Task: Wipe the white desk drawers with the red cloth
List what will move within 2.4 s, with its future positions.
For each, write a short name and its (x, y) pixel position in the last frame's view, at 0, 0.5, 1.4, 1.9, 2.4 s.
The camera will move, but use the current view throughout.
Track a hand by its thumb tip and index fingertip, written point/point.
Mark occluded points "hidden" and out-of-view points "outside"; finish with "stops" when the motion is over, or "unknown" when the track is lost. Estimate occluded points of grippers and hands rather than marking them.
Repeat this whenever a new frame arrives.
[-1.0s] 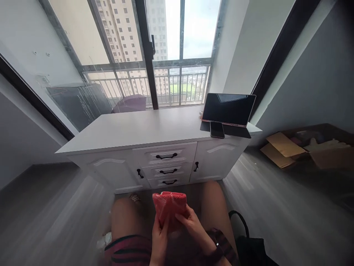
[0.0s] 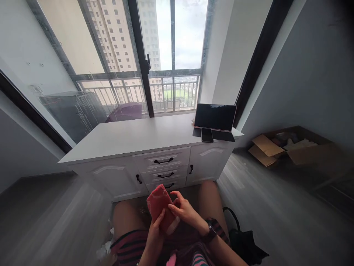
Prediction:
red cloth: (162, 208) (149, 211) hidden hidden (154, 189)
white drawer with black handle: (163, 160) (163, 160) (163, 160) (165, 173) (169, 190)
left hand: (165, 210)/(164, 203) (152, 211)/(149, 207) unknown
right hand: (169, 205)/(169, 196) (173, 204)/(172, 201) (165, 168)/(161, 163) (169, 186)/(163, 179) (167, 208)/(163, 195)

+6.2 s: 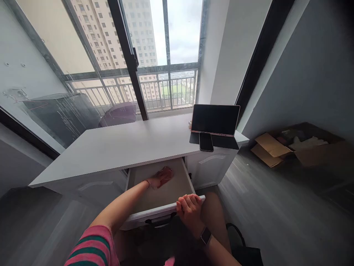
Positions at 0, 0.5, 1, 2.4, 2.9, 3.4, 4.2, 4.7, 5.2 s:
red cloth: (165, 175) (172, 193) (168, 181) (152, 200) (170, 197) (145, 198) (166, 202) (196, 192) (168, 188)
white drawer with black handle: (160, 214) (160, 216) (160, 213) (157, 217) (163, 214) (160, 215) (157, 216) (159, 205) (155, 198)
left hand: (158, 186)/(167, 173) (169, 206)/(178, 200) (164, 187)/(171, 182) (147, 213)/(156, 211) (168, 211)/(171, 209) (132, 206)/(146, 196) (166, 219)/(171, 205) (189, 206)/(198, 193) (163, 204)/(177, 195)
right hand: (179, 201)/(179, 203) (179, 202)/(179, 203) (179, 200)/(178, 202) (175, 208)/(176, 203) (164, 239)/(159, 229) (167, 234)/(160, 225) (171, 228)/(163, 218) unknown

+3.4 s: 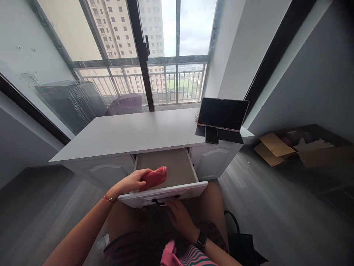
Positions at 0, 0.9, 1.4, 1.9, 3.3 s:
red cloth: (154, 178) (171, 185) (198, 179) (173, 173) (183, 182)
white drawer with black handle: (165, 196) (162, 196) (164, 187) (161, 181) (162, 180)
left hand: (142, 183)/(154, 177) (171, 198)/(176, 187) (192, 190)/(200, 180) (168, 186)/(181, 179) (182, 179)/(183, 173)

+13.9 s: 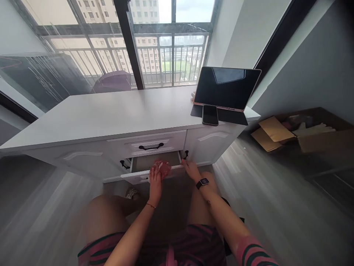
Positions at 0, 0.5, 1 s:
red cloth: (162, 169) (177, 174) (170, 175)
left hand: (158, 179)/(162, 171) (177, 181)/(185, 176) (172, 182)/(179, 178)

